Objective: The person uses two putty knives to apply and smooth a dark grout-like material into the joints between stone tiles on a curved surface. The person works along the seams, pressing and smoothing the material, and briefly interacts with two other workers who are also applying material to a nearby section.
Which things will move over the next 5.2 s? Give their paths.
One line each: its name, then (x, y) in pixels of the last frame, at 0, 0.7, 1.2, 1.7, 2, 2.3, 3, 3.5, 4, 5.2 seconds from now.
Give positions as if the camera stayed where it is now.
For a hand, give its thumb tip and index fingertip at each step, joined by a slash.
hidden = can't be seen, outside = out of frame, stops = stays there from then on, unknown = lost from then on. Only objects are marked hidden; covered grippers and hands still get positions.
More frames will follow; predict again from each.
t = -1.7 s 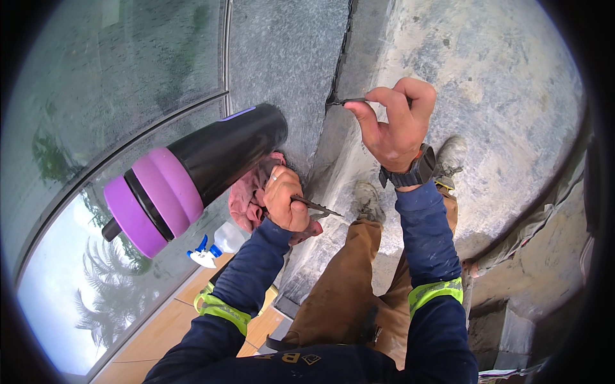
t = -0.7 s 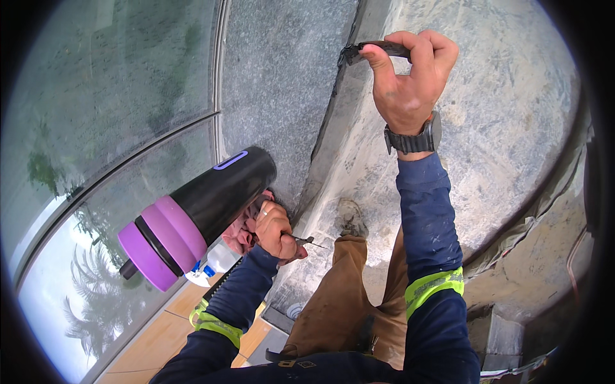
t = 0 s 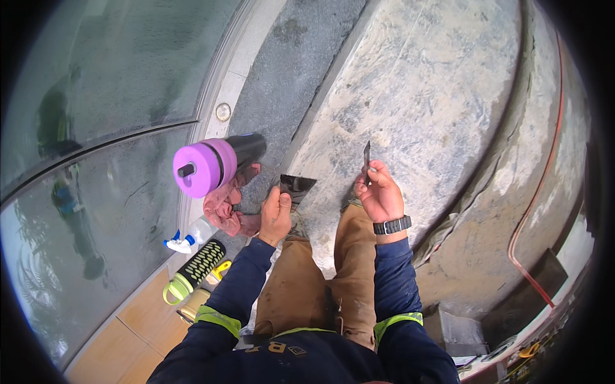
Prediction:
wide putty knife with handle: (293, 189) outside outside (239, 313) (274, 272) (370, 277) (464, 191) (449, 79) (449, 62) (449, 65)
narrow metal scraper blade: (367, 162) outside (324, 373) (457, 312) hidden hidden hidden (317, 11) (333, 1) outside
left hand: (287, 192)/(286, 199) outside outside (228, 314)/(240, 314) (266, 281)/(279, 276) (356, 292)/(368, 280) (466, 204)/(465, 188) (453, 85)/(449, 77) (454, 69)/(448, 61) (453, 71)/(448, 64)
right hand: (370, 168)/(372, 160) outside outside (473, 317)/(474, 322) unknown

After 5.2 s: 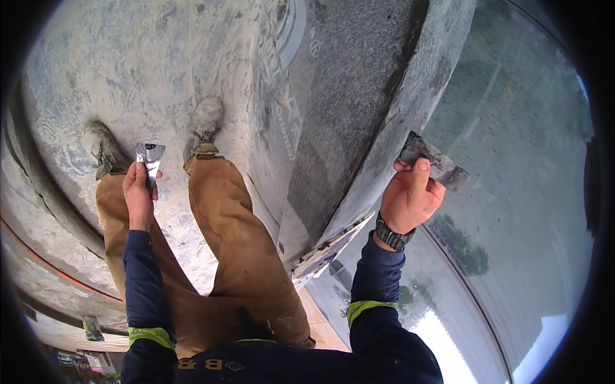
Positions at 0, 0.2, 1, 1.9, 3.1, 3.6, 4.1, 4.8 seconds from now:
wide putty knife with handle: (149, 161) (152, 162) (154, 159) (237, 183) (153, 172) (154, 172) (273, 136) (143, 132)
narrow metal scraper blade: (433, 162) (426, 179) (442, 87) (387, 163) (442, 85) (459, 40) (448, 67) (455, 53)
left hand: (138, 161)/(151, 161) (141, 163)/(153, 162) (142, 159)/(154, 160) (216, 168)/(235, 175) (139, 165)/(151, 177) (140, 165)/(151, 177) (249, 105)/(267, 121) (126, 107)/(139, 128)
right hand: (426, 163)/(425, 153) (421, 187)/(426, 176) (434, 85)/(458, 81) (396, 171)/(409, 127) (420, 88)/(458, 75) (438, 35)/(475, 41) (457, 69)/(444, 51) (439, 52)/(467, 48)

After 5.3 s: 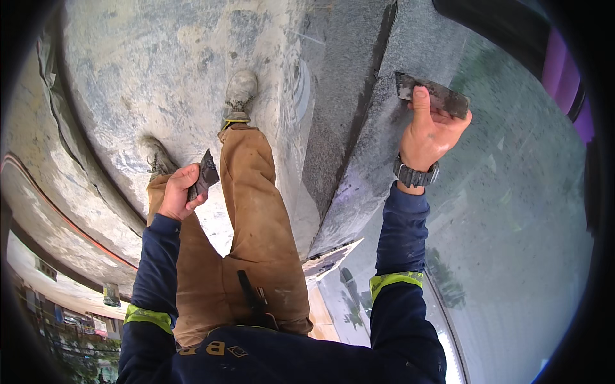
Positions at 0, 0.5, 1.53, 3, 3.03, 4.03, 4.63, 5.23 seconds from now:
wide putty knife with handle: (204, 177) (280, 209) hidden hidden hidden hidden (114, 75) (291, 267)
narrow metal scraper blade: (432, 95) (370, 174) (262, 146) (344, 35) (344, 32) (223, 8) (404, 210) (347, 265)
left hand: (195, 163)/(198, 178) (273, 175)/(297, 193) unknown
right hand: (422, 89)/(445, 93) (360, 178)/(378, 153) (273, 160)/(274, 141) (354, 40)/(347, 46) (355, 37)/(348, 44) outside/(232, 13) (387, 241)/(407, 224) (350, 295)/(364, 286)

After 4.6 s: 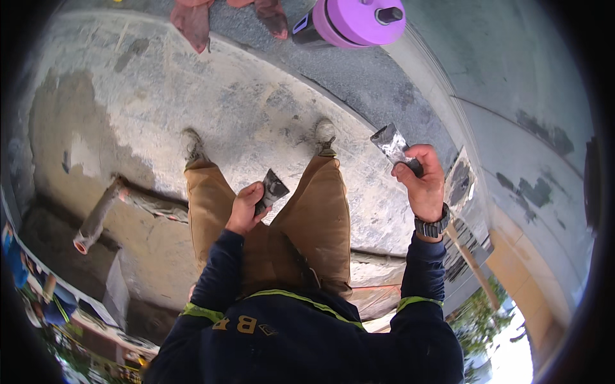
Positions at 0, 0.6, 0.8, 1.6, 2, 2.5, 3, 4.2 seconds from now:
wide putty knife with handle: (270, 191) (365, 201) (340, 216) (393, 183) (398, 187) (375, 196) (352, 193) (350, 188)
narrow metal scraper blade: (396, 149) (385, 188) (392, 183) (416, 166) (412, 171) (439, 145) (388, 61) (377, 92)
left hand: (260, 183)/(268, 193) (346, 195)/(360, 203) (324, 213)/(340, 216) (379, 180)/(394, 185) (384, 187)/(396, 190) (361, 197)/(374, 198) (341, 194)/(353, 193) (339, 190)/(350, 189)
right hand: (401, 166)/(401, 153) (406, 199)/(396, 192) (414, 179)/(404, 168) (436, 172)/(416, 161) (431, 181)/(420, 169) (444, 144)/(446, 143) (390, 65)/(386, 56) (375, 105)/(372, 94)

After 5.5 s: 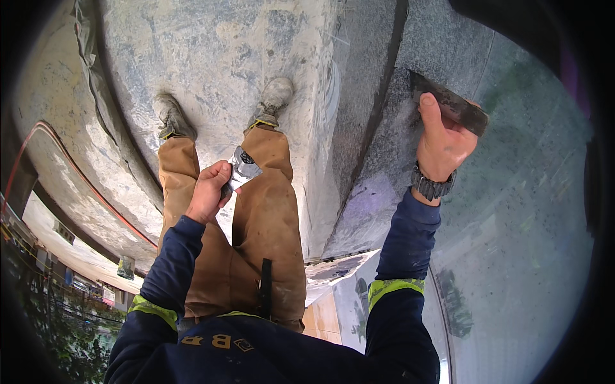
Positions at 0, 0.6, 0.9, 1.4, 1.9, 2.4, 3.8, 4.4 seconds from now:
wide putty knife with handle: (240, 170) (293, 167) (284, 190) (262, 179) (299, 156) (277, 154) hidden hidden
narrow metal scraper blade: (449, 102) (359, 144) (384, 153) (439, 63) (444, 99) (451, 73) (361, 346) hidden
left hand: (227, 162)/(236, 174) (280, 142)/(288, 166) (275, 155)/(284, 182) (250, 154)/(262, 174) (288, 130)/(300, 151) (263, 121)/(282, 149) unknown
right hand: (423, 94)/(442, 93) (357, 154)/(359, 117) (377, 166)/(389, 131) (418, 64)/(439, 58) (435, 103)/(440, 84) (427, 70)/(446, 67) (357, 354)/(361, 338) unknown

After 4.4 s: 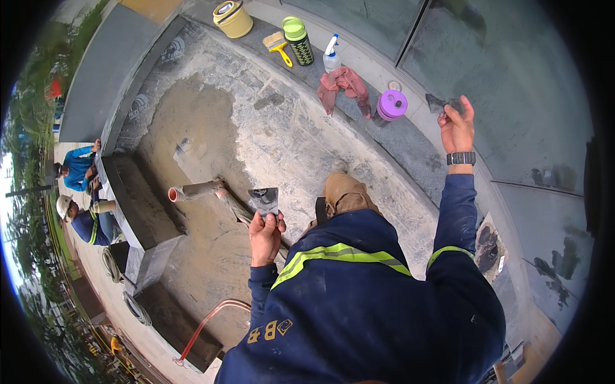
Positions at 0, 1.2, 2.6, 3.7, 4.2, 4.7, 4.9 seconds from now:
wide putty knife with handle: (264, 204) (305, 93) (308, 71) (313, 99) (314, 97) (271, 129) (241, 149)
narrow metal scraper blade: (445, 105) (289, 141) (366, 79) (318, 112) (301, 156) (191, 132) (182, 107)
pink rag: (343, 86) (343, 86) (361, 85) (360, 91) stops
left hand: (270, 212)/(273, 204) (301, 88)/(302, 90) (304, 74)/(307, 75) (310, 97)/(312, 97) (313, 93)/(313, 93) (272, 128)/(274, 128) (241, 143)/(244, 144)
right hand: (451, 106)/(455, 102) (290, 144)/(293, 142) (364, 81)/(369, 87) (315, 116)/(318, 117) (297, 155)/(296, 160) (193, 133)/(189, 131) (181, 109)/(179, 104)

